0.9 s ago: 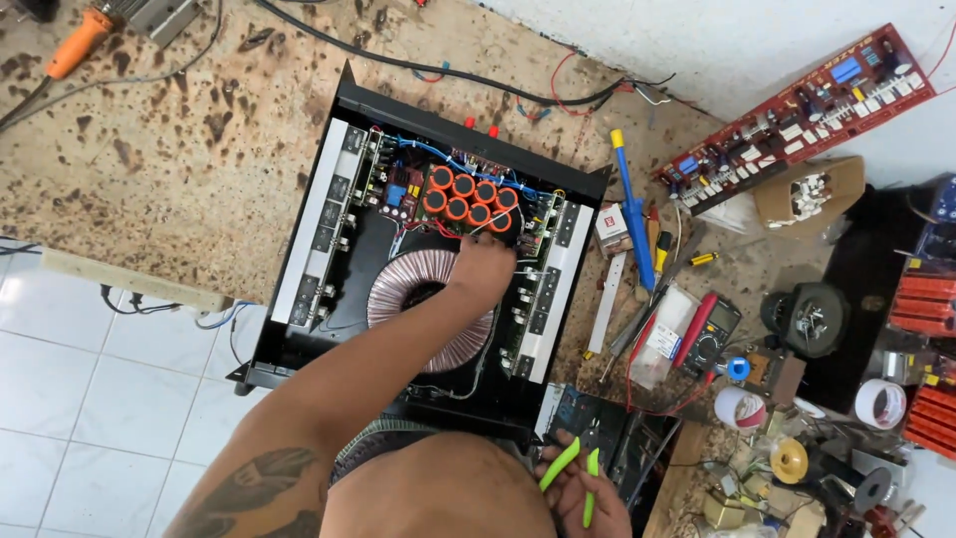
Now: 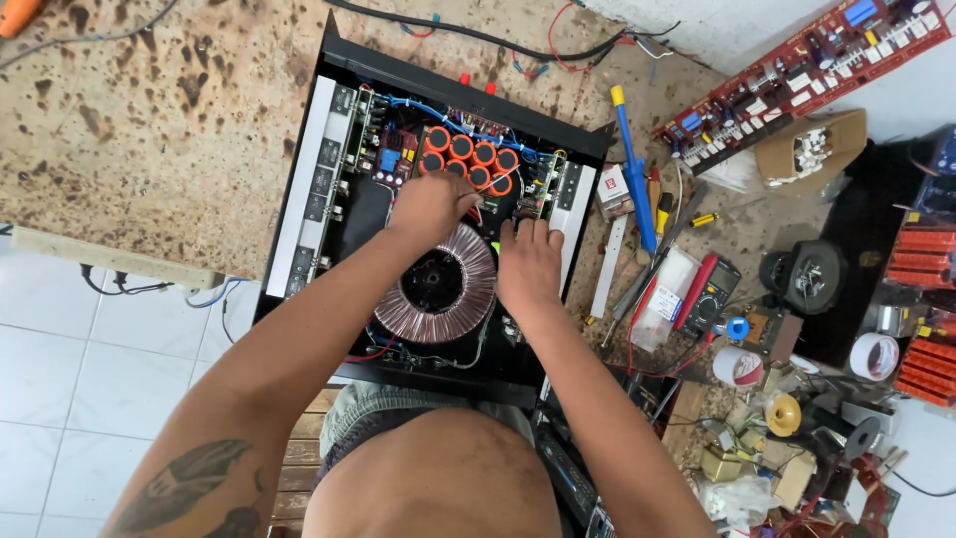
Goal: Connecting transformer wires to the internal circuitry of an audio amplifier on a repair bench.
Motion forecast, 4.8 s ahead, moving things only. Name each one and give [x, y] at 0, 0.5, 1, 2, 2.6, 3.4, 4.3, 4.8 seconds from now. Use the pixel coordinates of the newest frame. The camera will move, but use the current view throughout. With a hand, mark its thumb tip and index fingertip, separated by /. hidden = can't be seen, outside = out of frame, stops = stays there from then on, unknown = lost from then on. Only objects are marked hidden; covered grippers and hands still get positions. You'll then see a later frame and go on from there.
green-handled wire cutters: [497, 247] [494, 246] [495, 249] [490, 245] [483, 228] [478, 224] [506, 271] [491, 253]
thin white wire: [499, 178] [496, 182] [497, 181] [495, 179] [494, 182] [508, 177] [518, 186] hidden
left hand: [475, 201]/[473, 200] [478, 199]/[474, 198] [477, 196]/[474, 196] [477, 197]/[473, 196] [453, 131]/[468, 130] [503, 185]/[504, 185] [506, 238]/[495, 243] [525, 218]/[515, 221]
right hand: [513, 259]/[507, 225] [507, 264]/[503, 225] [501, 269]/[502, 223] [505, 256]/[496, 224] [489, 250]/[498, 208] [486, 243]/[484, 210] [498, 283]/[499, 286] [486, 268]/[496, 261]

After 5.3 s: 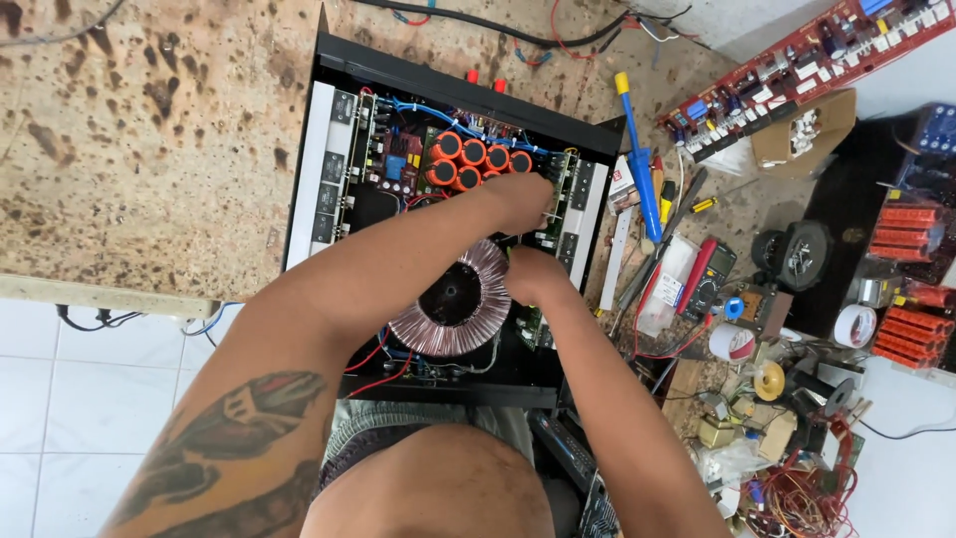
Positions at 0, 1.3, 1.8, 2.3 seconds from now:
green-handled wire cutters: [508, 253] [562, 371] [582, 370] [602, 368]
left hand: [545, 224]/[536, 223] [148, 479]/[140, 478] [128, 449]/[137, 417] outside/[25, 260]
right hand: [516, 273]/[518, 261] [557, 372]/[544, 350] unknown

